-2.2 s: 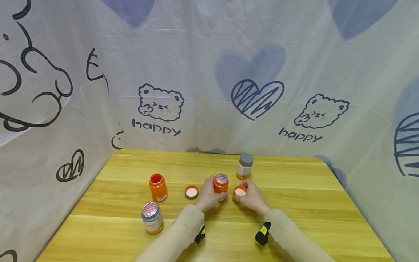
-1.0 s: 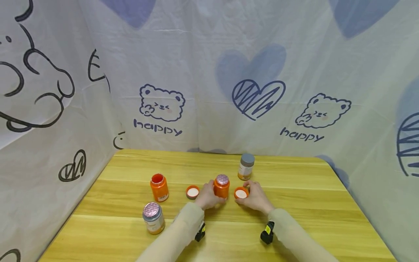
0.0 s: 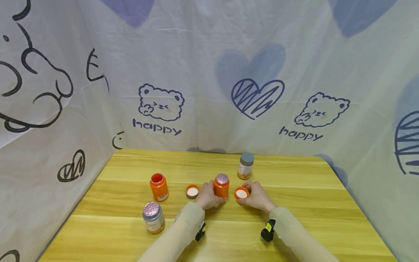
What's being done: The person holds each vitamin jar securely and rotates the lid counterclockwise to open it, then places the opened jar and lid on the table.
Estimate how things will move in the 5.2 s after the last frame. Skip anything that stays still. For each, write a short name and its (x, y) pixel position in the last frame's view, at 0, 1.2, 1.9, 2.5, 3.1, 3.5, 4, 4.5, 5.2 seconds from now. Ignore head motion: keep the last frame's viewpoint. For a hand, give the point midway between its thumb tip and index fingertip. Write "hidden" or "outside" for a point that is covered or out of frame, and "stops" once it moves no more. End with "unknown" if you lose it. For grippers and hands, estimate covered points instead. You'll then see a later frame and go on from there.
left hand: (220, 189) (220, 190) (218, 188) (209, 177) stops
right hand: (236, 191) (239, 194) (239, 189) (249, 167) (244, 157) (241, 157) (241, 159) (242, 159) (246, 162)

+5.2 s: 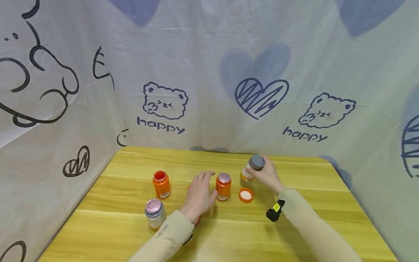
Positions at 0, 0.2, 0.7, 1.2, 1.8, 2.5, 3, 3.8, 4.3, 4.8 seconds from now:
vitamin jar with grey lid: (252, 169) (253, 172) (252, 188) (243, 203) (238, 207) (236, 213) stops
left hand: (214, 178) (215, 180) (227, 188) (233, 201) (233, 208) (231, 215) stops
right hand: (248, 162) (249, 165) (247, 180) (239, 195) (233, 199) (232, 201) (232, 201) (231, 203) (234, 201) (236, 202)

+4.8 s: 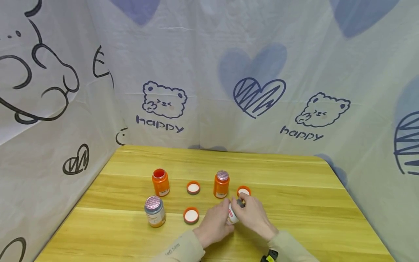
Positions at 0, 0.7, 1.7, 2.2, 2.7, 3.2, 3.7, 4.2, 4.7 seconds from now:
right hand: (234, 199) (231, 201) (228, 200) (228, 200) (228, 202) (229, 206) (230, 209) (229, 203) (233, 197)

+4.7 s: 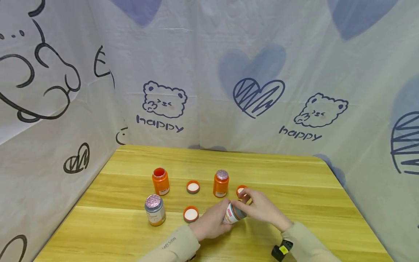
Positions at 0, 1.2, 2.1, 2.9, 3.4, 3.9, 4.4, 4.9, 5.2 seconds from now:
right hand: (232, 196) (231, 205) (232, 209) (230, 201) (234, 194) (232, 200) (232, 202) (231, 204) (232, 207)

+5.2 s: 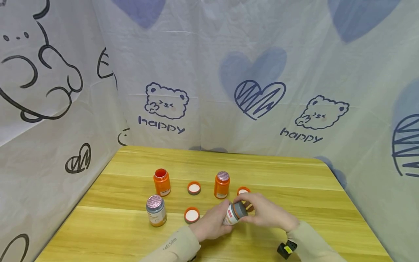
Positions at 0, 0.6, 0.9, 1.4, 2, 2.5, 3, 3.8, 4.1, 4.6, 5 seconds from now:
right hand: (233, 208) (236, 210) (236, 210) (235, 209) (231, 204) (233, 194) (230, 200) (230, 205) (232, 209) stops

